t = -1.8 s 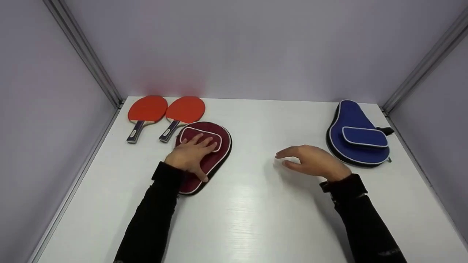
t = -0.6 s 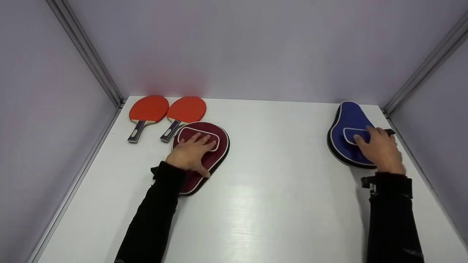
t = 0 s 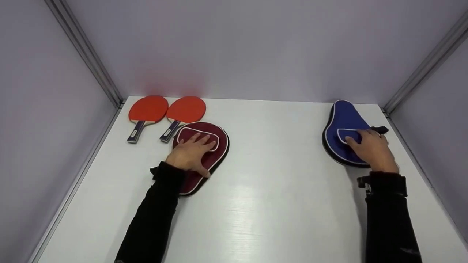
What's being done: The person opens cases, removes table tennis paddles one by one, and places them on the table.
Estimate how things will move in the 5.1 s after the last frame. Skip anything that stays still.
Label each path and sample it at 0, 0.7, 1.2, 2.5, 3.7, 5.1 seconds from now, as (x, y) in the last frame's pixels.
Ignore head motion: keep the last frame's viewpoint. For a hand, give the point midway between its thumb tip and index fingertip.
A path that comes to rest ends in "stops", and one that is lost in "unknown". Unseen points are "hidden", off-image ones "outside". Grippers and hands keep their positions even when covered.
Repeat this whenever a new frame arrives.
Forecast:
blue paddle case: (350, 135) (322, 135) (300, 136) (273, 143) (271, 147) (265, 137)
left hand: (213, 157) (214, 156) (220, 150) (283, 147) (277, 151) (271, 140)
right hand: (352, 133) (324, 135) (304, 137) (289, 140) (304, 156) (290, 170)

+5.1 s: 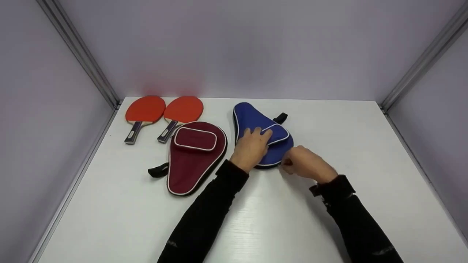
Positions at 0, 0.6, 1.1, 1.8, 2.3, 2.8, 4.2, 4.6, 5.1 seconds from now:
blue paddle case: (263, 136) (272, 141) (282, 145) (282, 140) (281, 139) (282, 138) (282, 137) (281, 134) (276, 136)
left hand: (269, 138) (284, 146) (285, 149) (266, 138) (266, 136) (266, 136) (266, 136) (267, 138) (272, 144)
right hand: (289, 168) (309, 165) (322, 153) (322, 144) (322, 150) (321, 159) (290, 163) (291, 158) (299, 147)

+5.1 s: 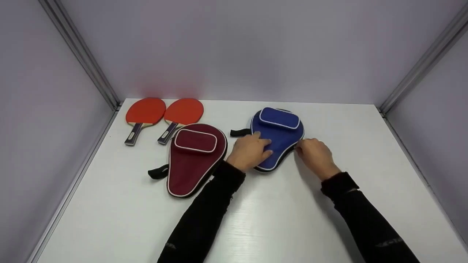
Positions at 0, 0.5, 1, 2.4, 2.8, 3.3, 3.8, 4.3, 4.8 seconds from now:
blue paddle case: (276, 138) (272, 147) (271, 149) (266, 141) (264, 139) stops
left hand: (271, 146) (282, 159) (282, 164) (275, 151) (271, 148) (270, 146) (270, 147) (270, 146) (270, 152)
right hand: (299, 149) (301, 143) (296, 140) (298, 147) (303, 152) (304, 161) (298, 171) (284, 169) (278, 166)

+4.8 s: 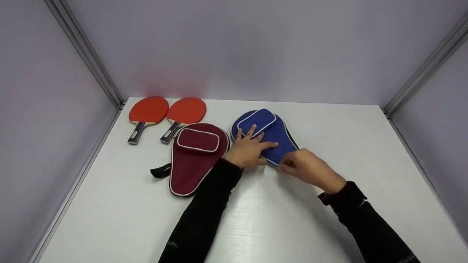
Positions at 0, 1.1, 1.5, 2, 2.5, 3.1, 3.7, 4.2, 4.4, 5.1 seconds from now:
blue paddle case: (265, 139) (269, 151) (268, 150) (267, 148) (266, 145) (263, 142) (253, 143) (248, 142) stops
left hand: (272, 152) (284, 164) (281, 163) (277, 157) (277, 150) (267, 126) (234, 113) (234, 140) (234, 149) (234, 152)
right hand: (281, 167) (298, 155) (297, 155) (295, 156) (284, 164) (283, 167) (284, 167) (284, 167) (285, 167) (268, 162)

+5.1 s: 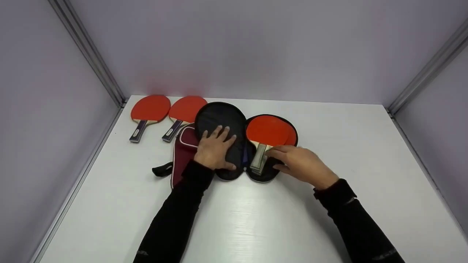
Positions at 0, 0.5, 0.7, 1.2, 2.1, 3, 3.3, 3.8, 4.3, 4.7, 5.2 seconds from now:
red paddle with gray handle: (266, 137) (266, 137) (267, 137) (267, 134) (278, 124) (309, 107) (326, 105) (347, 104) (364, 110) (369, 116) (371, 122)
right hand: (271, 162) (258, 164) (259, 164) (264, 160) (287, 133) (327, 118) (344, 116) (365, 115) (383, 119) (386, 123) (376, 133)

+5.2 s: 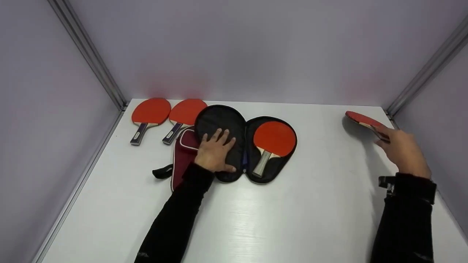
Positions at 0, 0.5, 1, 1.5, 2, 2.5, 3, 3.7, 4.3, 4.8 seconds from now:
right hand: (374, 134) (376, 135) (377, 136) (376, 141) (373, 141) (342, 127) (309, 130) (270, 153) (259, 173) (259, 173)

